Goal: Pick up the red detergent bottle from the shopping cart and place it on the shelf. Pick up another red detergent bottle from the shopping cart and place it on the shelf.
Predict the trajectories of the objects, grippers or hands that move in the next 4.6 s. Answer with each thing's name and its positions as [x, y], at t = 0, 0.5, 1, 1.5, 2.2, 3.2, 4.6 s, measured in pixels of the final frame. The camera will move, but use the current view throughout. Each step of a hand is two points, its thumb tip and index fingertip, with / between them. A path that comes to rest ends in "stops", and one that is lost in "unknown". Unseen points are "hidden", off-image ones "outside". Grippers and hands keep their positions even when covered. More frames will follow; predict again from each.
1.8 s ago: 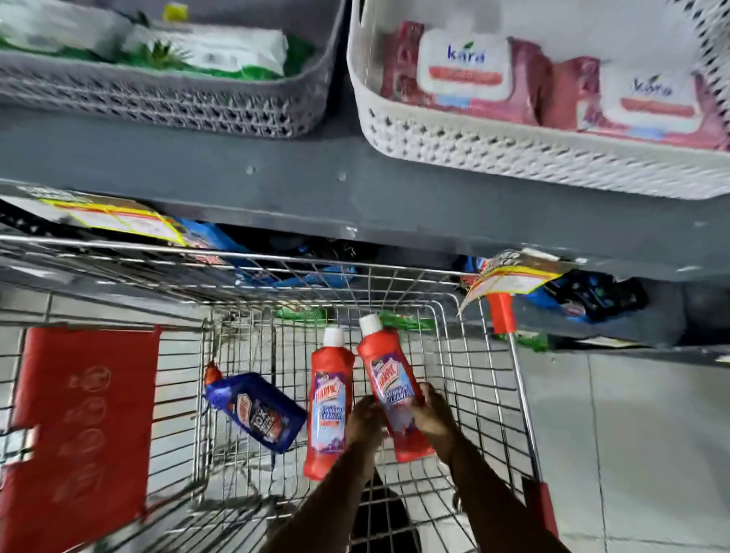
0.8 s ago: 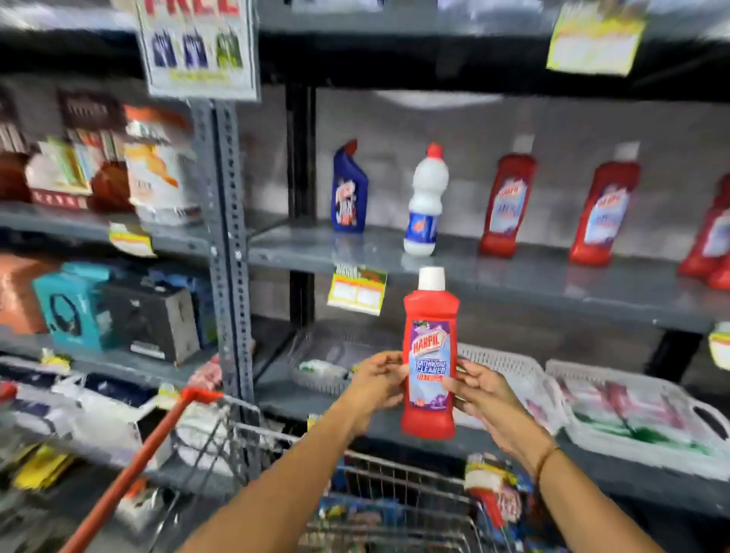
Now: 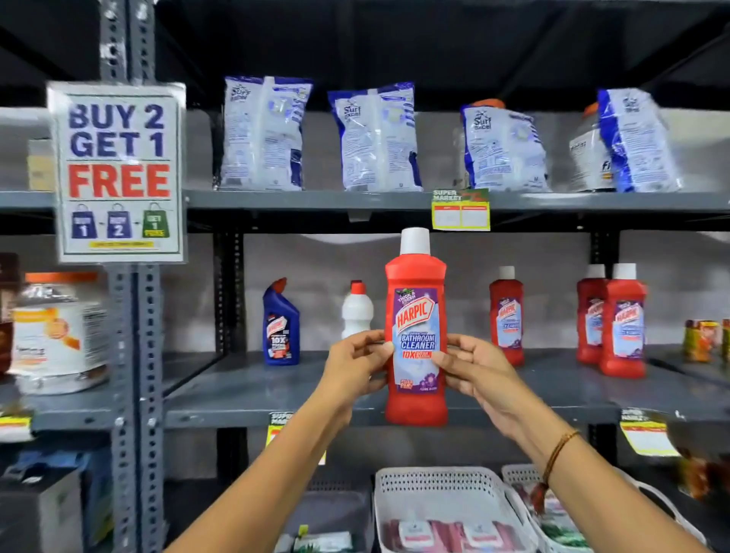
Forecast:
red Harpic bathroom cleaner bottle: [415, 331] [505, 317] [535, 324] [526, 324] stops
red Harpic bathroom cleaner bottle: hidden hidden hidden hidden hidden outside [373, 468]
left hand: [392, 348]/[394, 341] [488, 334]/[484, 327] [521, 336]/[521, 329] [513, 337]/[509, 331] [463, 322]/[451, 307] outside [343, 479]/[346, 471]
right hand: [432, 357]/[430, 338] [518, 338]/[515, 321] [545, 338]/[539, 327] [537, 339]/[532, 328] [490, 308]/[493, 295] outside [388, 494]/[377, 478]

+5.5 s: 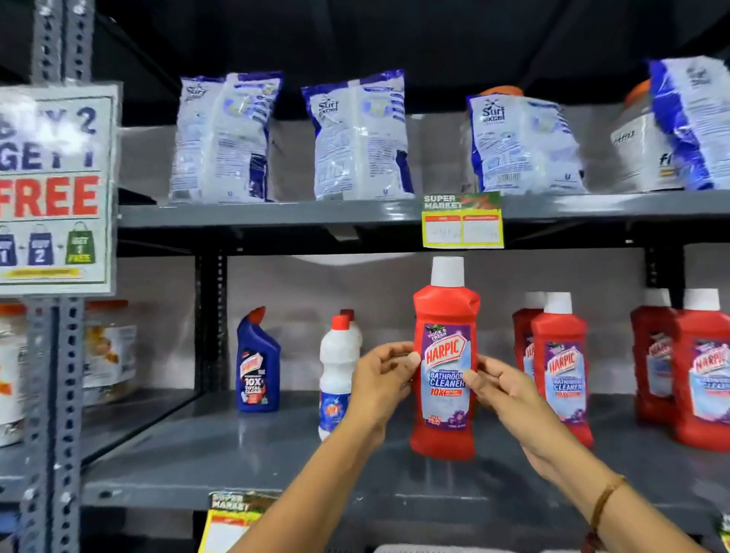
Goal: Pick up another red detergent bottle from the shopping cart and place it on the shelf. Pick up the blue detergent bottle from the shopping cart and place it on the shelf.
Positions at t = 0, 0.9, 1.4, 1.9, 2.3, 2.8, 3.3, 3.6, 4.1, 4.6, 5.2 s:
blue Harpic toilet cleaner bottle: outside outside outside outside outside outside outside outside outside [151, 432] [257, 380]
left hand: [418, 357]/[420, 351] [423, 365]/[427, 361] [403, 371]/[405, 358] [298, 434]/[299, 416] outside outside outside outside outside [100, 459]/[112, 434] [234, 391]/[238, 376]
right hand: [462, 374]/[453, 356] [458, 374]/[452, 362] [469, 377]/[484, 357] [357, 409]/[363, 388] outside outside outside outside outside [160, 460]/[178, 427] [265, 394]/[272, 375]

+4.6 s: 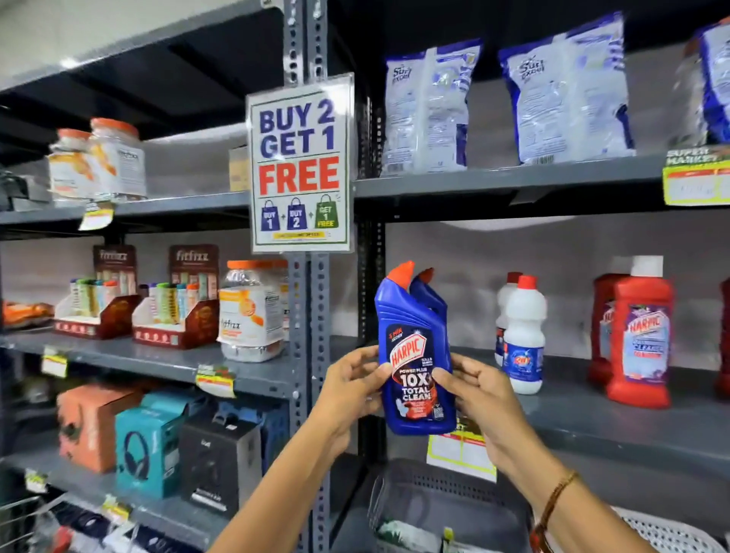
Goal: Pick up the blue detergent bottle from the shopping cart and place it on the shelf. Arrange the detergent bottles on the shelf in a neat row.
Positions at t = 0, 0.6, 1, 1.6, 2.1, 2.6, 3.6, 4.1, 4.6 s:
red Harpic bathroom cleaner bottle: [725, 342] [725, 342] [725, 342] [725, 342] [725, 342] [725, 342] outside outside outside
red Harpic bathroom cleaner bottle: [641, 334] [641, 334] [641, 334] [641, 334] [641, 334] [641, 334] [636, 335] [626, 333] [629, 331]
blue Harpic toilet cleaner bottle: [414, 356] [441, 326] [427, 326] [427, 324] [425, 323] [430, 324] [450, 328] stops
left hand: [391, 369]/[390, 354] [426, 337]/[425, 325] [411, 336]/[411, 325] [463, 358]/[402, 324] [454, 354]/[405, 323] [459, 348]/[399, 305] [721, 397]/[612, 349] [683, 385]/[610, 353] [695, 385]/[610, 338]
right hand: [434, 375]/[433, 355] [453, 342]/[455, 327] [439, 341]/[440, 326] [498, 359]/[551, 330] [495, 377]/[524, 359] [511, 370]/[567, 338] outside outside outside

